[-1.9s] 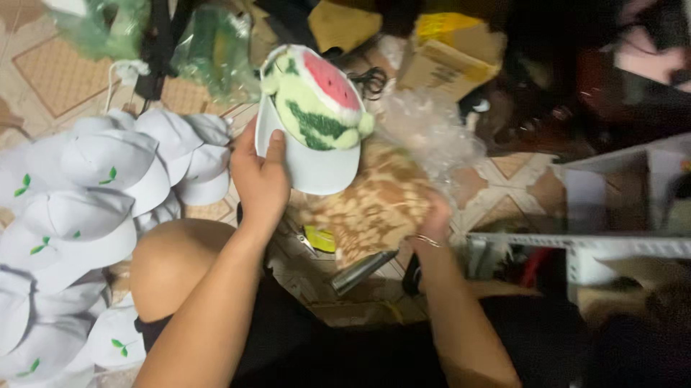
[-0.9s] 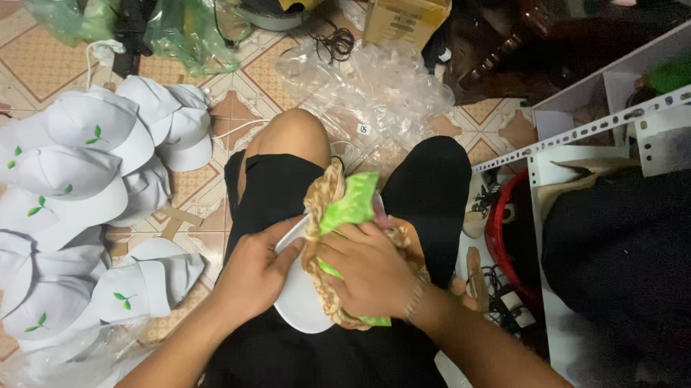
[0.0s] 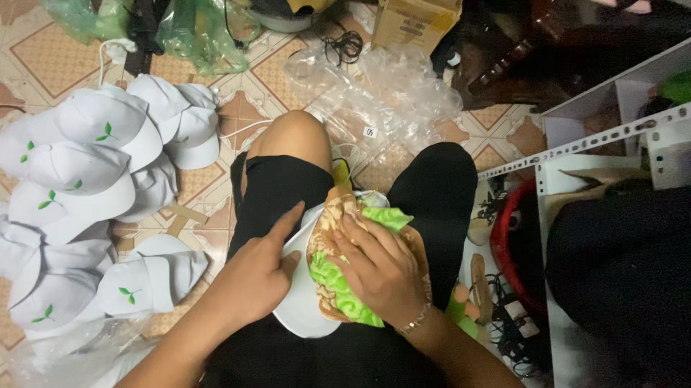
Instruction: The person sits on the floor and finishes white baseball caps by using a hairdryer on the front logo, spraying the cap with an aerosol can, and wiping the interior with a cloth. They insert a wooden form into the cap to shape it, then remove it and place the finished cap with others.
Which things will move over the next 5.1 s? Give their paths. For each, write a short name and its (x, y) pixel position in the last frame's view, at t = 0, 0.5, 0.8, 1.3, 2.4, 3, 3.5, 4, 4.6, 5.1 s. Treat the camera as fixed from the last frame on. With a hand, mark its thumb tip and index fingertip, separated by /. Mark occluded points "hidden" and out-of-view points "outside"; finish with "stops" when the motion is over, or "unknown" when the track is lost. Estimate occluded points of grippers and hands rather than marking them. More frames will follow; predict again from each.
white baseball cap with green sprout logo: (322, 269) (322, 264) (324, 250) (319, 260) (322, 250) (350, 238) (365, 229) (365, 253) (314, 224) (332, 268)
watermelon plush toy: (378, 212) (374, 212) (380, 218) (369, 233) (377, 217) hidden hidden hidden (341, 261) hidden
brown patterned and green plush cloth: (362, 257) (357, 261) (356, 244) (349, 235) (351, 236) (400, 216) hidden hidden (361, 217) hidden
left hand: (295, 254)/(304, 210) (301, 249)/(310, 220) (315, 279)/(315, 268) (301, 303)/(303, 309) (309, 275)/(295, 232) (345, 318)/(349, 241) (340, 277)/(367, 225) (341, 323)/(358, 244) (296, 275)/(290, 236) (300, 295)/(341, 279)
right hand: (330, 254)/(335, 226) (314, 249)/(312, 237) (358, 296)/(365, 253) (313, 277)/(316, 272) (346, 296)/(342, 278) (327, 262)/(335, 252) (333, 248)/(338, 233) (363, 273)/(362, 262) (303, 268)/(305, 257) (361, 262)/(366, 243)

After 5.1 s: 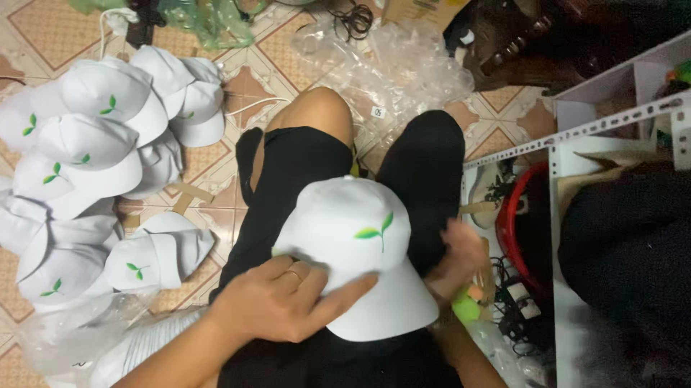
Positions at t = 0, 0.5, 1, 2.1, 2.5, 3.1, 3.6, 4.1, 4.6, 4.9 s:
white baseball cap with green sprout logo: (356, 257) (348, 278) (367, 219) outside outside outside outside outside outside outside
brown patterned and green plush cloth: hidden hidden hidden (368, 27) (340, 23) outside (373, 10) (377, 22) (378, 36) (376, 40)
white handheld steamer dryer: hidden hidden hidden (320, 103) (338, 96) (356, 89) outside outside outside outside
left hand: (321, 282)/(366, 269) (323, 248)/(297, 193) (344, 215)/(293, 151) (299, 19)/outside (284, 24)/(284, 5) outside outside (267, 0)/outside (265, 5)/outside (267, 4)/outside
right hand: (380, 251)/(385, 232) (371, 258)/(399, 218) (374, 230)/(413, 191) (361, 85)/(390, 58) (303, 138)/(310, 128) (339, 105)/(349, 98) (442, 38)/(438, 50) (434, 27)/(431, 32) (427, 30)/(427, 39) (421, 39)/(421, 45)

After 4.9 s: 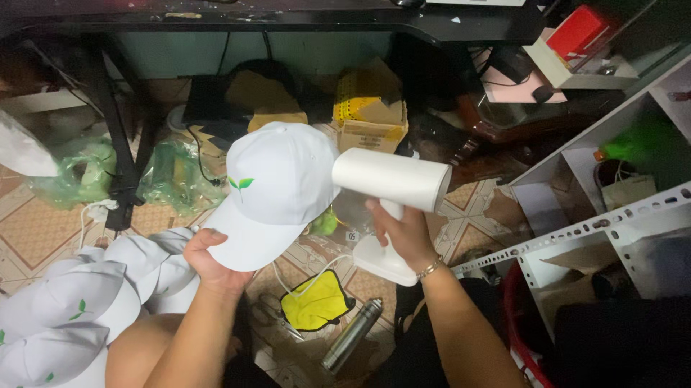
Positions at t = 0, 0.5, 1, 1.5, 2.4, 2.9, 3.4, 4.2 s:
white baseball cap with green sprout logo: (274, 192) (273, 195) (279, 203) (284, 211) (291, 213) (293, 209) (298, 220) (300, 233)
watermelon plush toy: hidden hidden hidden hidden (269, 161) (273, 160) (286, 170) (302, 183)
white handheld steamer dryer: (391, 205) (382, 222) (382, 233) (399, 220) (394, 224) (390, 225) (398, 217) (404, 223)
left hand: (216, 237)/(250, 191) (215, 240)/(251, 193) (225, 245)/(257, 202) (230, 247)/(260, 209) (272, 258)/(287, 235) (268, 269)/(280, 247) (257, 278)/(275, 239) (245, 281)/(267, 251)
right hand: (364, 213)/(366, 214) (359, 229)/(364, 216) (364, 225)/(371, 211) (370, 230)/(375, 227) (372, 232)/(375, 224) (369, 236)/(375, 230) (373, 233)/(376, 230) (391, 242)/(394, 230)

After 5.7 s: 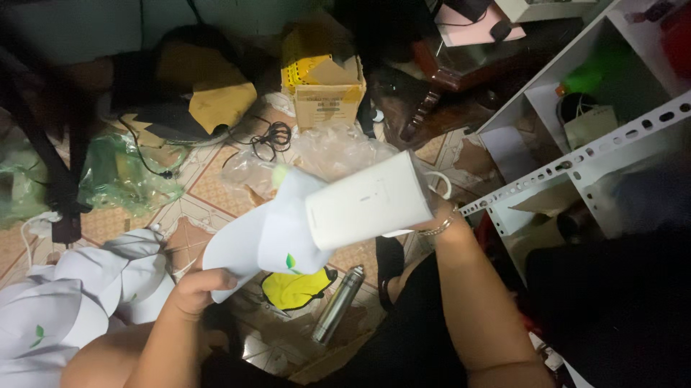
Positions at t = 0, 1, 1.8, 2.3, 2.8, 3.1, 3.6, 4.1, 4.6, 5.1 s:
white baseball cap with green sprout logo: (272, 232) (247, 223) (251, 232) (243, 215) (244, 203) (246, 204) (252, 207) (251, 208) (250, 180) (271, 182)
watermelon plush toy: (281, 175) hidden hidden hidden hidden hidden hidden hidden hidden (227, 163)
white handheld steamer dryer: (370, 204) (396, 195) (399, 181) (396, 183) (383, 190) (376, 191) (385, 183) (384, 187) (390, 169) (371, 180)
left hand: (223, 283)/(252, 247) (176, 262)/(206, 223) (164, 267)/(196, 229) (165, 257)/(203, 208) (175, 245)/(214, 199) (180, 248)/(216, 199) (182, 249)/(221, 197) (183, 249)/(223, 199) (224, 237)/(230, 195) (271, 220)/(269, 199)
right hand: (385, 211)/(380, 191) (389, 214)/(388, 185) (391, 208)/(391, 187) (380, 203)/(390, 199) (368, 198)/(371, 189) (361, 203)/(362, 201) (370, 198)/(369, 194) (370, 205)/(370, 200) (369, 186)/(373, 192) (355, 200)/(353, 186)

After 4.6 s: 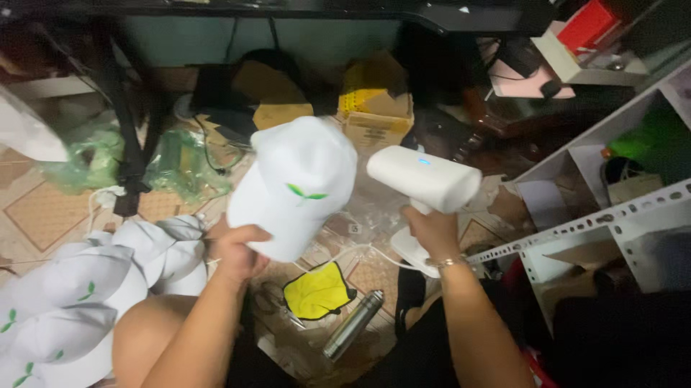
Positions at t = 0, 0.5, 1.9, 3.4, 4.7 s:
white baseball cap with green sprout logo: (294, 186) (314, 190) (323, 206) (330, 217) (306, 203)
watermelon plush toy: hidden (280, 167) (306, 174) (312, 193) (270, 184)
white handheld steamer dryer: (423, 199) (399, 204) (427, 208) (381, 220) (388, 212)
left hand: (262, 233)/(273, 197) (308, 225)/(309, 206) (303, 258)/(304, 242) (318, 255)/(307, 243) (289, 224)/(295, 220)
right hand: (401, 211)/(403, 218) (386, 222)/(386, 208) (407, 227)/(410, 227) (381, 238)/(383, 209) (378, 232)/(379, 216)

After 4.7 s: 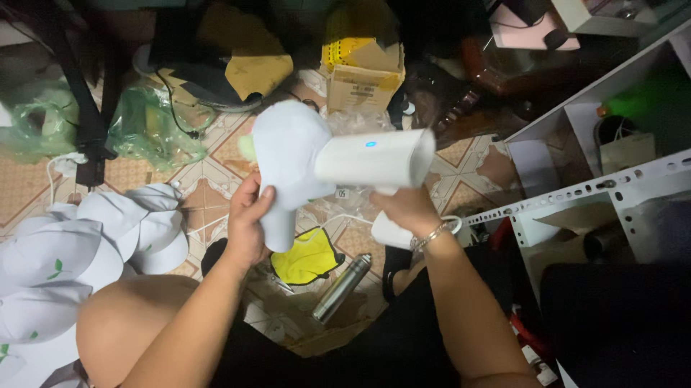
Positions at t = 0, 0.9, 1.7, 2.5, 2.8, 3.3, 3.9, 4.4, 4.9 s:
white baseball cap with green sprout logo: (289, 167) (291, 176) (267, 160) (187, 156) (194, 149) (219, 160) (245, 157) (278, 153) (279, 159)
watermelon plush toy: (247, 147) hidden hidden (132, 190) (139, 171) hidden hidden hidden hidden
white handheld steamer dryer: (381, 178) (400, 168) (362, 183) (299, 210) (300, 224) (298, 239) stops
silver aerosol can: (342, 289) (342, 289) (342, 289) (342, 289) (342, 289) (342, 289) (356, 212) (397, 225) (398, 180)
left hand: (272, 191)/(278, 186) (250, 175)/(274, 163) (216, 165)/(252, 151) (146, 169)/(160, 152) (176, 178)/(172, 156) (212, 193)/(202, 165) (212, 193)/(221, 169) (242, 191)/(258, 152) (243, 191)/(259, 156)
right hand: (369, 197)/(369, 180) (377, 187)/(372, 178) (354, 199)/(356, 195) (303, 225)/(312, 203) (299, 238)/(307, 219) (341, 245)/(358, 240) (357, 202)/(379, 174) (452, 165)/(407, 127) (422, 140)/(421, 128)

